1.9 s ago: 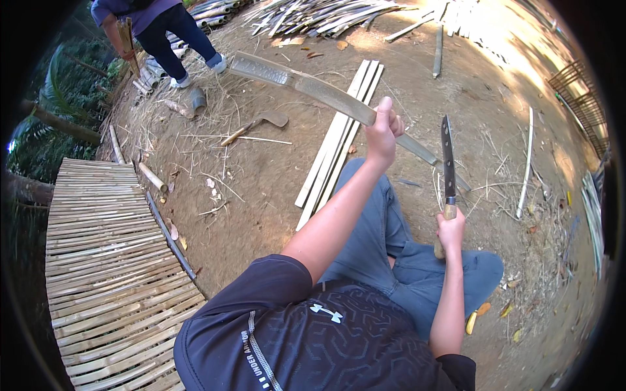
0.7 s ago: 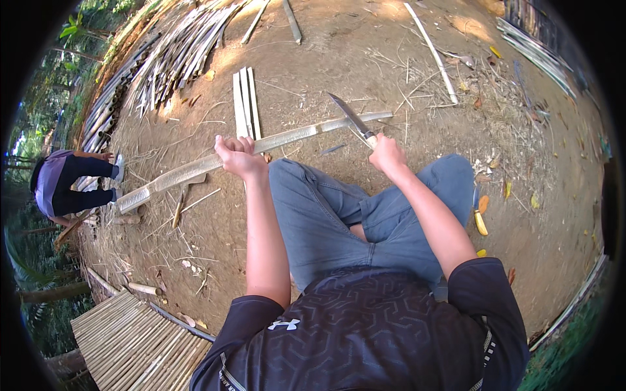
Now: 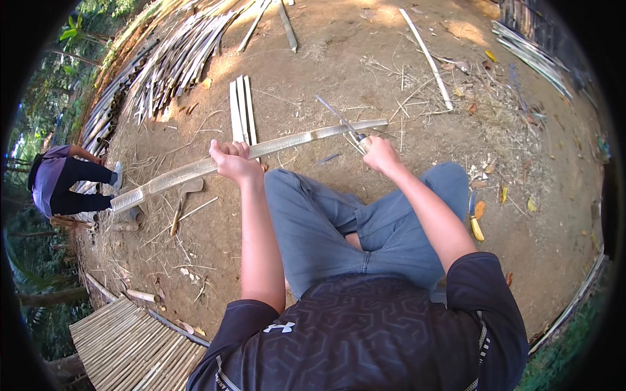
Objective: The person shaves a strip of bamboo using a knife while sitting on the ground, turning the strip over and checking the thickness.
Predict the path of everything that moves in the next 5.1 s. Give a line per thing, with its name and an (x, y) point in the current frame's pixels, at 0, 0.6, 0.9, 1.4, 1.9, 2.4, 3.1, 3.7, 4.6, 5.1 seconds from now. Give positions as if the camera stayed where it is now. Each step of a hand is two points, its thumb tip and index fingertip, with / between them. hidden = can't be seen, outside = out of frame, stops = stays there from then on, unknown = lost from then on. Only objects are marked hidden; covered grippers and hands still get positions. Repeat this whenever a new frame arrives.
bamboo strip with dark outer skin: (258, 150) (257, 157) (256, 159) (260, 154) (223, 168) (218, 171) (219, 174) (222, 173) (259, 149) (262, 144)
large knife with wooden handle and holes in blade: (349, 128) (360, 129) (365, 127) (382, 127) (333, 140) (342, 139) (353, 134) (374, 129) (366, 130) (356, 128)
left hand: (211, 143)/(226, 161) (210, 152)/(225, 169) (210, 155)/(226, 171) (216, 146)/(232, 165) (220, 146)/(237, 163) (219, 150)/(234, 164) (222, 153)/(236, 166) (223, 150)/(238, 164) (218, 138)/(232, 152) (218, 132)/(231, 147)
right hand: (370, 156)/(368, 147) (382, 147)/(380, 141) (393, 145)/(390, 137) (403, 144)/(401, 140) (366, 161)/(363, 148) (372, 158)/(372, 149) (375, 156)/(377, 149) (389, 147)/(390, 139) (387, 154)/(386, 143) (376, 153)/(379, 147)

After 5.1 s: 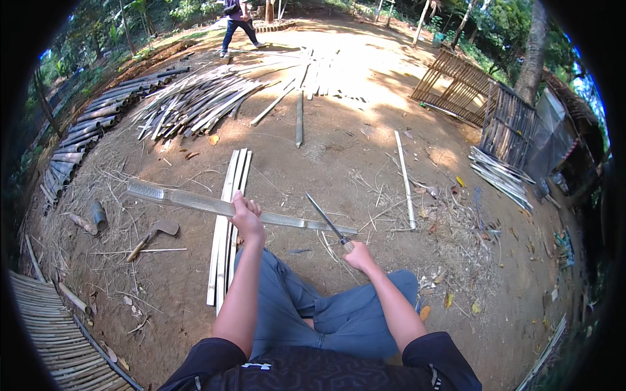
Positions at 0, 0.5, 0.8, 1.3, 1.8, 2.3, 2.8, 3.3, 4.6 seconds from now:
bamboo strip with dark outer skin: (266, 217) (263, 215) (268, 208) (272, 192) (291, 186) (289, 189) (283, 187) (283, 188) (242, 199)
large knife with wooden handle and holes in blade: (335, 230) (332, 231) (336, 233) (349, 241) (336, 234) (334, 233) (338, 237) (340, 236) (324, 227)
left hand: (235, 191)/(241, 209) (238, 187)/(243, 205) (241, 177)/(246, 194) (237, 172)/(252, 174) (256, 159)/(266, 164) (248, 155)/(254, 166) (249, 156)/(253, 168) (249, 158)/(252, 166) (204, 181)/(206, 182)
right hand: (346, 255)/(349, 250) (342, 257)/(347, 255) (337, 266)/(341, 264) (344, 273)/(349, 270) (334, 266)/(340, 263) (333, 263)/(335, 258) (329, 264)/(333, 261) (335, 258)/(337, 257) (335, 252)/(337, 248)

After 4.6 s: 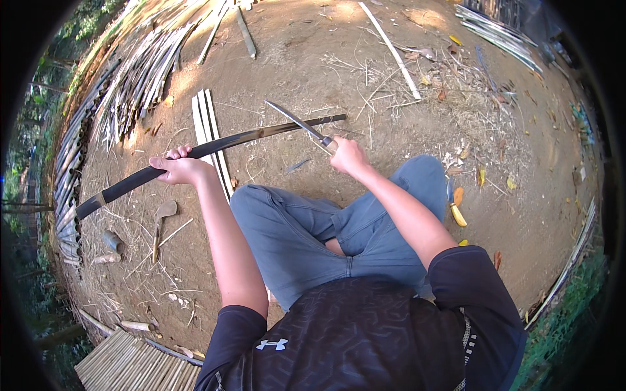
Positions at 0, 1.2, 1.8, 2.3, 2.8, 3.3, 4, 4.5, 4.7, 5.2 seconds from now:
bamboo strip with dark outer skin: (201, 151) (194, 140) (202, 139) (206, 145) (209, 147) (212, 152) (208, 150) (215, 140) (218, 137) (223, 131)
large knife with wooden handle and holes in blade: (312, 131) (351, 126) (289, 133) (280, 141) (265, 138) (286, 134) (305, 137) (313, 129) (298, 131) (307, 117)
left hand: (150, 162)/(157, 160) (143, 144)/(147, 145) (145, 146)/(148, 144) (147, 156)/(157, 151) (146, 160)/(168, 156) (148, 168)/(172, 163) (149, 160)/(154, 161) (155, 148)/(176, 148) (158, 141)/(180, 140) (161, 123)/(184, 126)
right hand: (336, 154)/(337, 148) (353, 150)/(356, 146) (318, 167)/(319, 158) (310, 176)/(312, 163) (302, 171)/(302, 161) (314, 171)/(314, 165) (333, 165)/(333, 157) (330, 165)/(335, 154) (326, 163)/(332, 154) (333, 154)/(338, 147)

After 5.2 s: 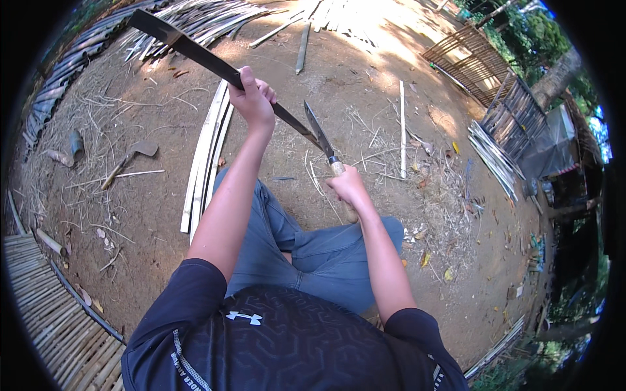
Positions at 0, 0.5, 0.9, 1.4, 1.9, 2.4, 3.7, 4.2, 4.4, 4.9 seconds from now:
bamboo strip with dark outer skin: (280, 110) (287, 112) (282, 114) (265, 111) (258, 117) (259, 119) (245, 115) (249, 113) stops
large knife with wooden handle and holes in blade: (325, 144) (328, 147) (331, 156) (313, 154) (328, 158) (320, 163) (311, 160) (325, 160) (327, 160) (321, 157)
left hand: (244, 68)/(251, 85) (256, 66)/(260, 80) (245, 70)/(250, 83) (224, 74)/(231, 87) (217, 87)/(225, 99) (216, 88)/(224, 100) (208, 85)/(198, 88) (215, 80)/(204, 89) (214, 79)/(207, 86) (217, 81)/(207, 84)
right hand: (329, 182)/(334, 179) (332, 182)/(337, 180) (331, 188)/(335, 183) (320, 186)/(325, 180) (324, 189)/(329, 184) (326, 194)/(330, 187) (318, 191)/(323, 182) stops

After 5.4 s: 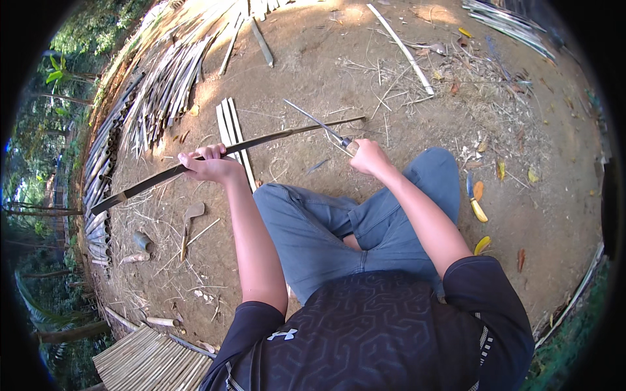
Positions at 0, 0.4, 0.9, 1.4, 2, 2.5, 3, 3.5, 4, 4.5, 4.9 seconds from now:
bamboo strip with dark outer skin: (233, 149) (233, 152) (230, 152) (226, 164) (227, 154) (232, 149) (229, 148) (230, 144) (240, 136) (234, 147) (234, 146)
large knife with wooden handle and holes in blade: (330, 130) (321, 133) (338, 127) (331, 129) (348, 125) (353, 126) (329, 136) (346, 130) (362, 128) (358, 136) (353, 134)
left hand: (178, 157)/(193, 157) (179, 162)/(194, 162) (176, 160)/(188, 160) (180, 173)/(194, 176) (176, 160)/(192, 162) (183, 152)/(195, 153) (181, 149)/(192, 152) (181, 147)/(194, 147) (193, 132)/(205, 135) (191, 144)/(202, 145) (191, 142)/(201, 145)
right hand: (353, 159)/(354, 151) (350, 155)/(349, 148) (359, 144)/(358, 140) (356, 151)/(354, 146) (370, 148)/(368, 142) (363, 153)/(364, 147) (353, 159)/(353, 153) (360, 158)/(362, 152) (370, 152)/(374, 147) (365, 158)/(369, 153) (363, 160)/(368, 155)

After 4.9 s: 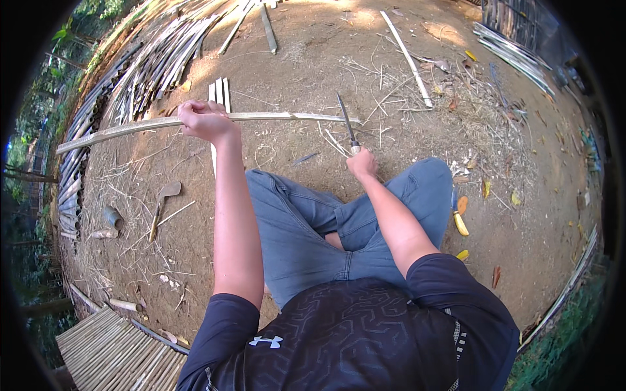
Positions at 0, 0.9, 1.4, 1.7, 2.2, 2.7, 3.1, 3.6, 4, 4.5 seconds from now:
bamboo strip with dark outer skin: (235, 116) (204, 113) (192, 137) (191, 130) (190, 123) (224, 120) (216, 129) (226, 107) (233, 106) (248, 123)
large knife with wooden handle and holes in blade: (351, 132) (338, 134) (335, 136) (350, 139) (347, 133) (370, 136) (362, 144) stops
left hand: (189, 104)/(200, 109) (160, 107)/(164, 115) (147, 143)/(152, 145) (149, 132)/(154, 135) (146, 118)/(152, 122) (178, 114)/(186, 119) (177, 122)/(184, 125) (180, 96)/(186, 99) (191, 92)/(196, 96) (201, 111)/(207, 117)
right hand: (356, 159)/(362, 155) (350, 158)/(351, 154) (349, 159)/(351, 154) (352, 156)/(355, 152) (356, 150)/(359, 149) (367, 160)/(377, 152) (382, 164)/(386, 146) (413, 296)/(422, 289) (406, 295)/(406, 300) (413, 295)/(417, 289)

